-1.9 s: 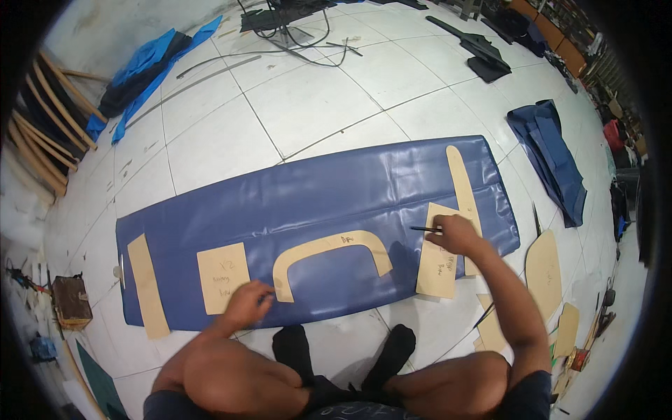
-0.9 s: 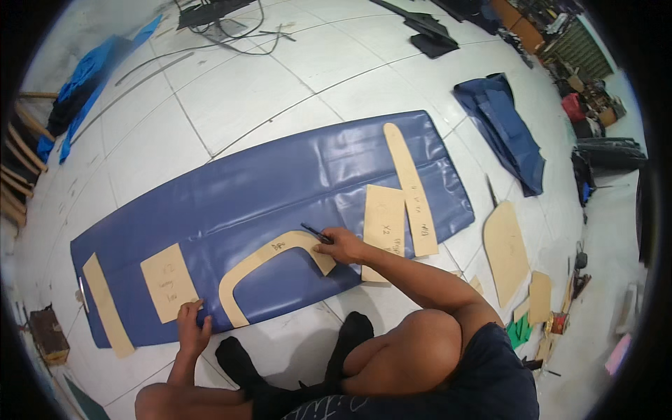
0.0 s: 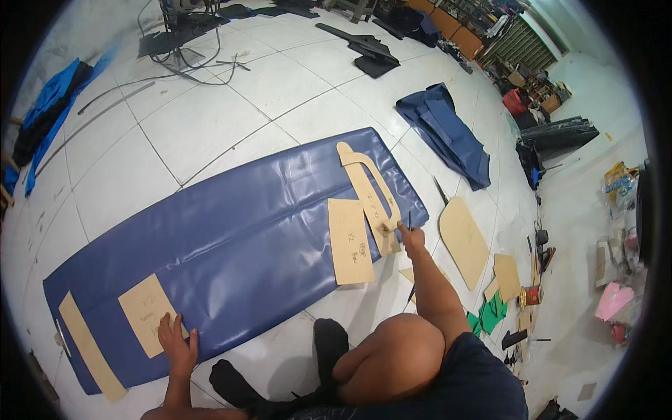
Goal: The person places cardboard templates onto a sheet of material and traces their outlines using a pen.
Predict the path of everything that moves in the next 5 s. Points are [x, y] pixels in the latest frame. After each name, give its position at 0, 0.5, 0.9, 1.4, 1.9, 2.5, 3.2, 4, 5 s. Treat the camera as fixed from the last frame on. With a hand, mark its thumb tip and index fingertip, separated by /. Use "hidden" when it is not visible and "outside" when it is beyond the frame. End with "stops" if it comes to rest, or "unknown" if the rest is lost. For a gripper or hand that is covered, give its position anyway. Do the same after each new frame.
large rectangular cardboard template: [350, 240] [348, 238] [267, 266] [256, 271] [258, 270] [261, 267] stops
black pen: [410, 222] [382, 260] [317, 276] [303, 284] [310, 287] [342, 267] [308, 283] stops
left hand: [192, 333]/[178, 316] [191, 332]/[175, 315] [173, 321]/[169, 297] [255, 298]/[240, 266] [256, 299]/[243, 267] stops
right hand: [396, 222]/[401, 231] [371, 268]/[373, 271] [307, 287]/[308, 287] [292, 295]/[298, 292] [304, 296]/[313, 292] [332, 274]/[338, 276] [306, 300]/[318, 288] stops

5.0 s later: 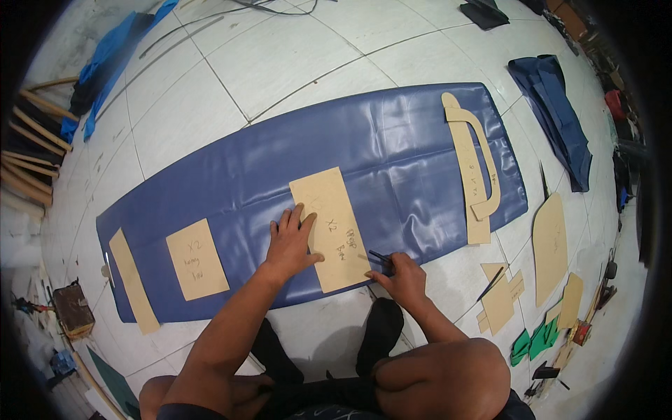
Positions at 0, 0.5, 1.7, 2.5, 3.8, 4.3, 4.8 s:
black pen: [381, 258] [382, 258] [387, 256] [379, 260] [419, 253] [381, 272] [382, 270]
right hand: [370, 275]/[391, 266] [370, 275]/[390, 265] [384, 263]/[397, 261] [373, 272]/[388, 265] [399, 253]/[396, 251] [365, 275]/[363, 268] [367, 276]/[369, 272]

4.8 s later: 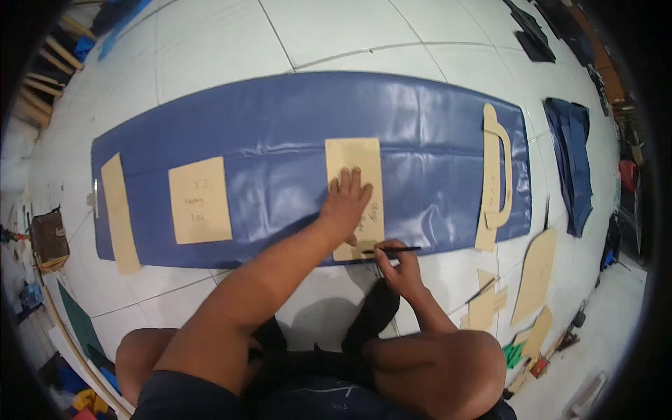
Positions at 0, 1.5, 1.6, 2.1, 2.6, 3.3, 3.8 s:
black pen: [393, 250] [383, 258] [382, 260] [387, 261] [385, 261] [366, 255] [355, 254]
left hand: [350, 242]/[367, 185] [348, 240]/[367, 183] [349, 239]/[367, 184] [343, 246]/[365, 199] [328, 255]/[376, 223] [332, 254]/[373, 232] unknown
right hand: [378, 253]/[379, 250] [369, 264]/[371, 259] [366, 264]/[369, 256] [385, 266]/[379, 252] [382, 266]/[377, 255] [353, 260]/[352, 252] [344, 261]/[343, 258]

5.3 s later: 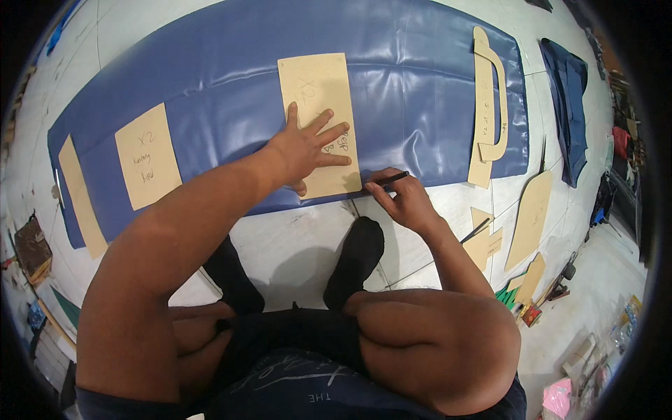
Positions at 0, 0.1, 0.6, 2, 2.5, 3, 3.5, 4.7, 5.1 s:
black pen: [387, 181] [388, 179] [356, 184] [345, 131] [347, 128] [343, 120] [309, 174] [302, 123] [300, 99]
left hand: [299, 195]/[345, 163] [299, 196]/[345, 163] [300, 192]/[347, 163] [299, 189]/[336, 152] [348, 190]/[335, 165] [355, 192]/[342, 161] [370, 199]/[350, 173] [367, 193]/[344, 162] [345, 180]/[344, 160]
right hand: [369, 188]/[371, 184] [371, 186]/[372, 183] [345, 194]/[350, 188] [348, 139]/[344, 121] [348, 138]/[347, 122] [323, 143]/[325, 137] [303, 194]/[310, 189] [295, 139]/[298, 133] [291, 117]/[295, 111]

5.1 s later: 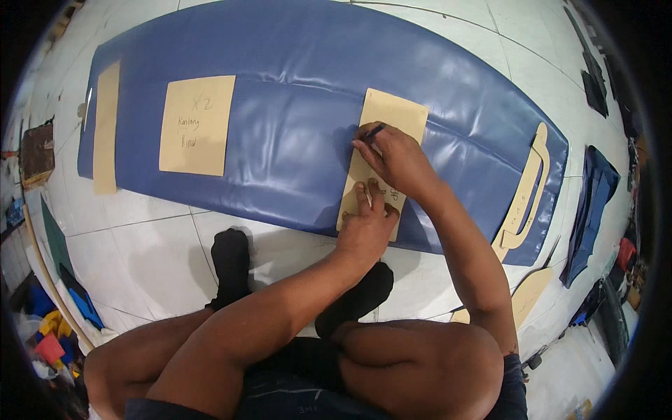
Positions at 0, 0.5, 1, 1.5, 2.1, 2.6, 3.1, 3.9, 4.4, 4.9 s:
black pen: [370, 134] [373, 116] [377, 103] [380, 96] [386, 87] [391, 90] [414, 103] [440, 113] [445, 118] [418, 135]
left hand: [375, 223]/[381, 204] [372, 194]/[371, 179] [376, 187]/[378, 170] [379, 175]/[379, 153] [379, 171]/[382, 142] [378, 173]/[383, 143] [380, 176]/[388, 143] [370, 184]/[395, 138] stops
right hand: [356, 149]/[359, 143] [358, 129]/[362, 124] [361, 115]/[365, 112] [366, 103]/[369, 101] [370, 91]/[372, 89] [375, 91]/[376, 88] [398, 100]/[396, 98] [426, 109]/[424, 109] [430, 111]/[428, 112] [414, 136]/[419, 128]

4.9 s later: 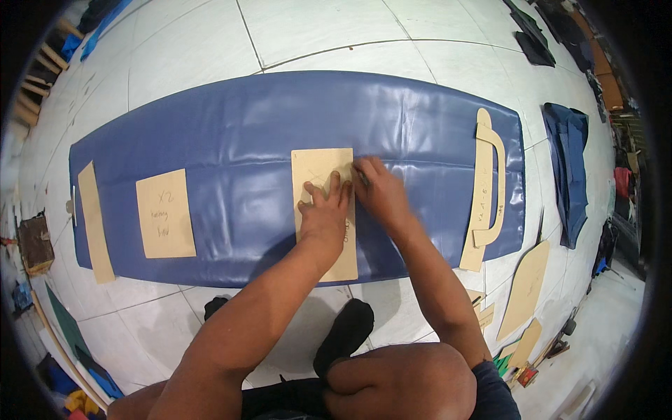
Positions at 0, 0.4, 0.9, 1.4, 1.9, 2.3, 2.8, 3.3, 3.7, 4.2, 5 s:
large rectangular cardboard template: [324, 215] [324, 215] [324, 215] [324, 215] [324, 215] [324, 215] [324, 215] [324, 215] [324, 215] [324, 215] [298, 230]
black pen: [359, 173] [363, 173] [362, 218] [360, 253] [366, 249] [358, 213] [370, 200] [383, 187] [378, 143] [343, 146] [405, 210]
left hand: [329, 231]/[343, 184] [331, 232]/[344, 185] [324, 244]/[343, 180] [324, 243]/[343, 178] [324, 243]/[343, 177] [323, 246]/[342, 180] [320, 245]/[339, 183] [323, 247]/[340, 182] [328, 245]/[342, 184] [333, 231]/[339, 196] [300, 268]/[294, 212]
right hand: [356, 176]/[358, 166] [358, 179]/[360, 168] [354, 226]/[359, 218] [356, 261]/[364, 256] [357, 266]/[368, 263] [353, 227]/[365, 224] [359, 198]/[355, 184] [360, 199]/[363, 189] [361, 145]/[363, 142] [332, 149]/[335, 144] [383, 218]/[377, 210]

